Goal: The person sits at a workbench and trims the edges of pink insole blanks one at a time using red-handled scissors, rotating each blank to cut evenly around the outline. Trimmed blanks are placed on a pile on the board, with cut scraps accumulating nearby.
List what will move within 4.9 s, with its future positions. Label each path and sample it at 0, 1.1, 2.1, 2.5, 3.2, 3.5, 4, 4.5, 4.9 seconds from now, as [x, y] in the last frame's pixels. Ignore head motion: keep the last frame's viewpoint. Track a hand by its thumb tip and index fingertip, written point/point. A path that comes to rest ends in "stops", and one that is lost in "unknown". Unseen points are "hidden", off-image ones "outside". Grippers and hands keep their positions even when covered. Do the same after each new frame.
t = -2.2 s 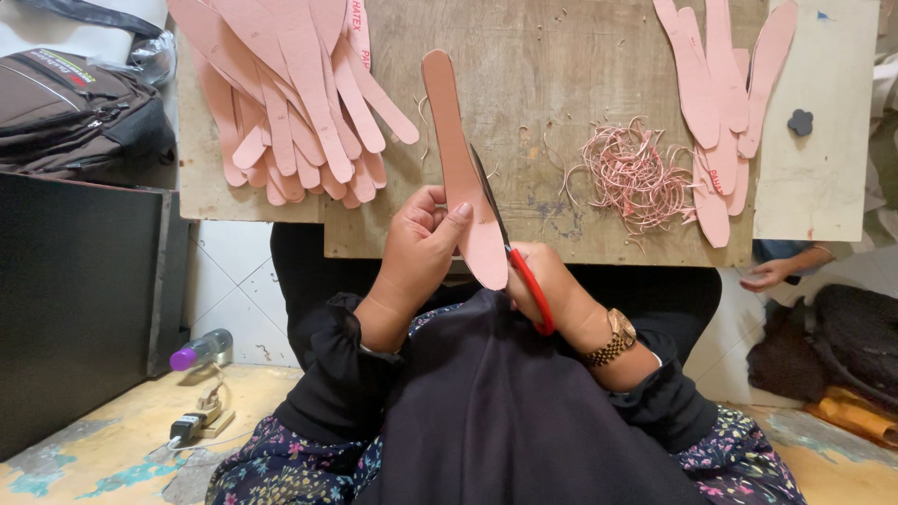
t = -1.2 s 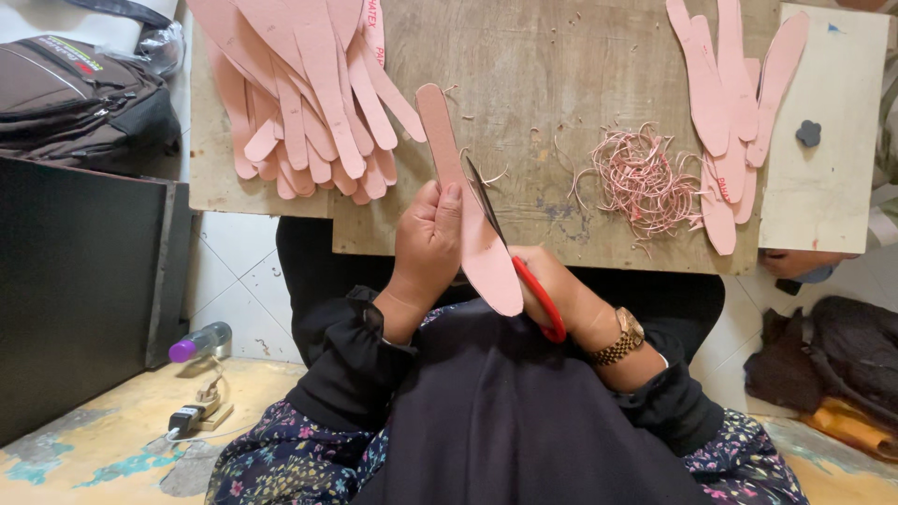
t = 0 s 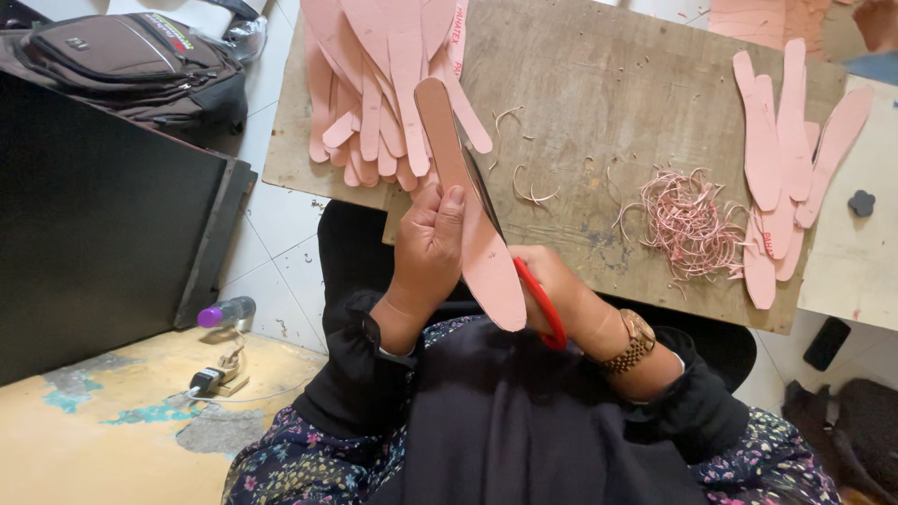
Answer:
red-handled scissors: [511, 258] [511, 261] [507, 265] [497, 242] [495, 233] stops
pink insole blank: [470, 208] [486, 223] [478, 242] [487, 247] [489, 248] [488, 247] [497, 253] [497, 251] [501, 269]
left hand: [456, 196]/[472, 188] [470, 202]/[486, 215] [453, 191]/[461, 215] [465, 196]/[478, 212] [465, 198]/[480, 213] [462, 197]/[481, 207] [472, 204]/[487, 219] [471, 202]/[484, 221] [458, 189]/[468, 207]

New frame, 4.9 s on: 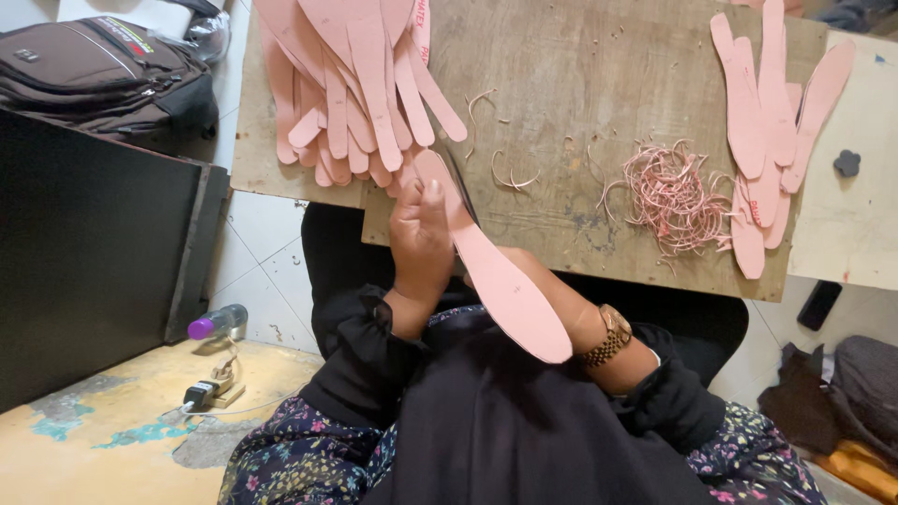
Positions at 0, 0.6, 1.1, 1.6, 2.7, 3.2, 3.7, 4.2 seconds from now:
red-handled scissors: [476, 220] [478, 222] [477, 221] [491, 224] [504, 234] [513, 229] [520, 218] [578, 174]
pink insole blank: [483, 258] [485, 262] [487, 261] [505, 274] [509, 284] [514, 292] [495, 300] [432, 168]
left hand: [434, 182]/[445, 200] [437, 190]/[448, 203] [439, 191]/[455, 200] [456, 199]/[474, 201] [469, 201]/[490, 202] [481, 204]/[501, 210] [487, 200]/[502, 214] [483, 218]/[500, 209]
right hand: [476, 282]/[476, 285] [475, 278]/[475, 284] [473, 279]/[482, 284] [484, 262]/[477, 272] [492, 261]/[487, 267] [498, 244]/[495, 254] [508, 231]/[505, 252] [537, 201]/[531, 208]

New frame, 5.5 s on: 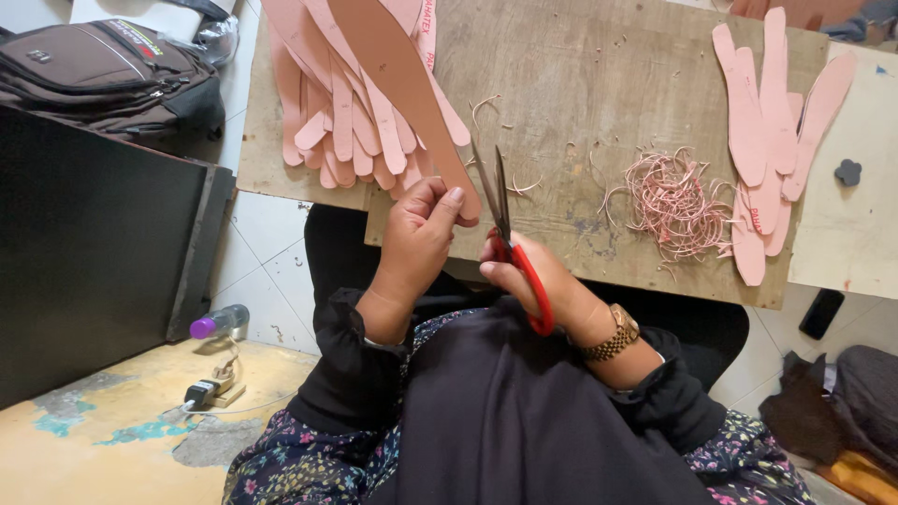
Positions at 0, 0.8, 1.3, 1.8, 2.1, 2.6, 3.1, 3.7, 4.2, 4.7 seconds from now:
red-handled scissors: [507, 244] [745, 170] [756, 140] [758, 148] [572, 208] [513, 183] [500, 209] [515, 222] [478, 250] [474, 261]
pink insole blank: [410, 95] [353, 58] stops
pink insole blank: [747, 118] [747, 118] [747, 118] [709, 100] [441, 260] [361, 179] [310, 154] [370, 228] [414, 275] [400, 282]
left hand: [456, 195]/[465, 199] [514, 237]/[487, 171] [539, 235]/[529, 177] [539, 228]/[536, 186] [479, 205]/[462, 157] [387, 175]/[390, 163] [360, 158]/[362, 142] [363, 169]/[366, 156] [411, 217]/[407, 194] [407, 215]/[397, 188]
right hand: [489, 270]/[490, 258] [707, 181]/[735, 191] [740, 160]/[759, 160] [703, 160]/[745, 153] [575, 206]/[566, 167] [471, 203]/[483, 185] [463, 235]/[481, 221] [485, 260]/[484, 256] [460, 285]/[446, 264] [463, 287]/[443, 266]

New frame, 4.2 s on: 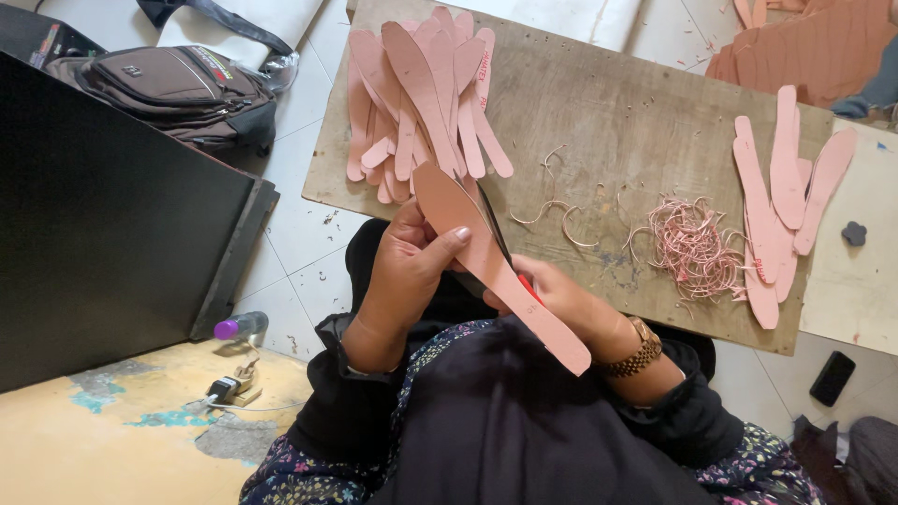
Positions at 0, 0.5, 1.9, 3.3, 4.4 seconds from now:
pink insole blank: [490, 264] [478, 274] [489, 274] [491, 288] [492, 299]
left hand: [461, 231]/[460, 211] [457, 230]/[451, 205] [465, 235]/[459, 226] [473, 249]/[467, 231] [482, 259]/[484, 234]
right hand: [495, 299]/[481, 281] [498, 301]/[479, 282] [493, 303]/[493, 310] [497, 290]/[499, 298] [499, 289]/[502, 304]

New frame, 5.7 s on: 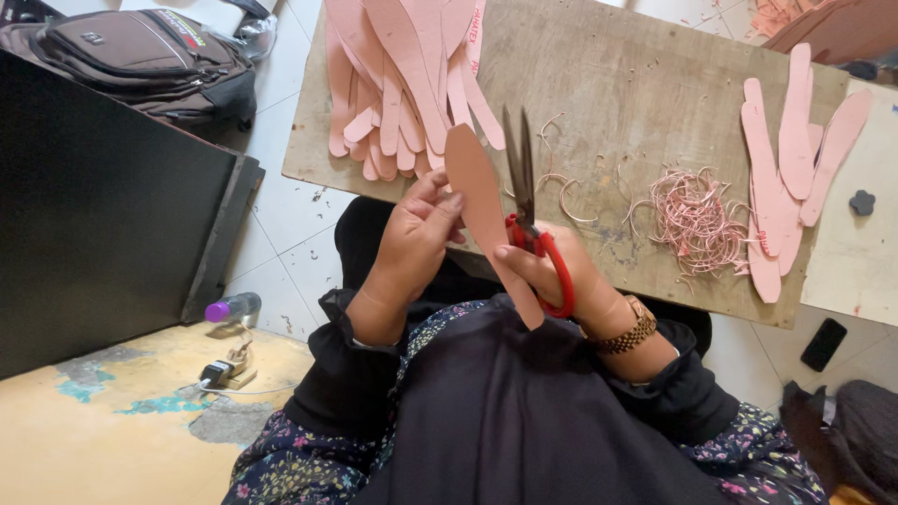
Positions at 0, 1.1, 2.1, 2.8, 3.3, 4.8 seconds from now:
pink insole blank: [490, 224] [445, 176] [454, 280] [460, 281] [444, 284] [451, 158]
left hand: [462, 194]/[472, 171] [481, 230]/[438, 167] [481, 228]/[483, 195] [485, 230]/[486, 198] [475, 230]/[486, 207] [449, 188]/[450, 162]
right hand: [500, 249]/[506, 254] [518, 239]/[520, 228] [494, 255]/[503, 258] [498, 244]/[505, 266] [506, 252]/[522, 278] [503, 248]/[497, 245]

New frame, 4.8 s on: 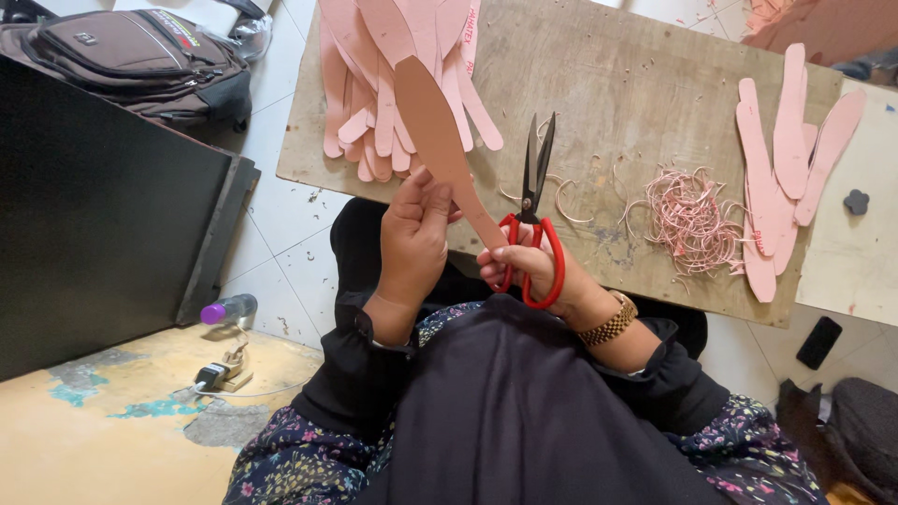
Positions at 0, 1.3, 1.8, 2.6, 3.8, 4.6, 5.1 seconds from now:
red-handled scissors: [529, 216] [771, 198] [847, 212] [761, 141] [551, 235] [556, 228] [577, 215]
pink insole blank: [448, 157] [443, 107] stops
pink insole blank: [791, 122] [791, 122] [814, 159] [557, 167] [478, 168] [489, 107] [520, 141]
left hand: [445, 188]/[447, 161] [486, 220]/[483, 183] [593, 219]/[553, 149] [528, 187]/[544, 176] [448, 147]/[500, 124] [498, 192]/[508, 188] [514, 217]/[522, 216]
right hand: [500, 248]/[494, 244] [749, 206]/[774, 215] [805, 219]/[841, 214] [691, 151]/[714, 138] [520, 265]/[529, 254] [530, 248]/[531, 247] [547, 231]/[544, 225]

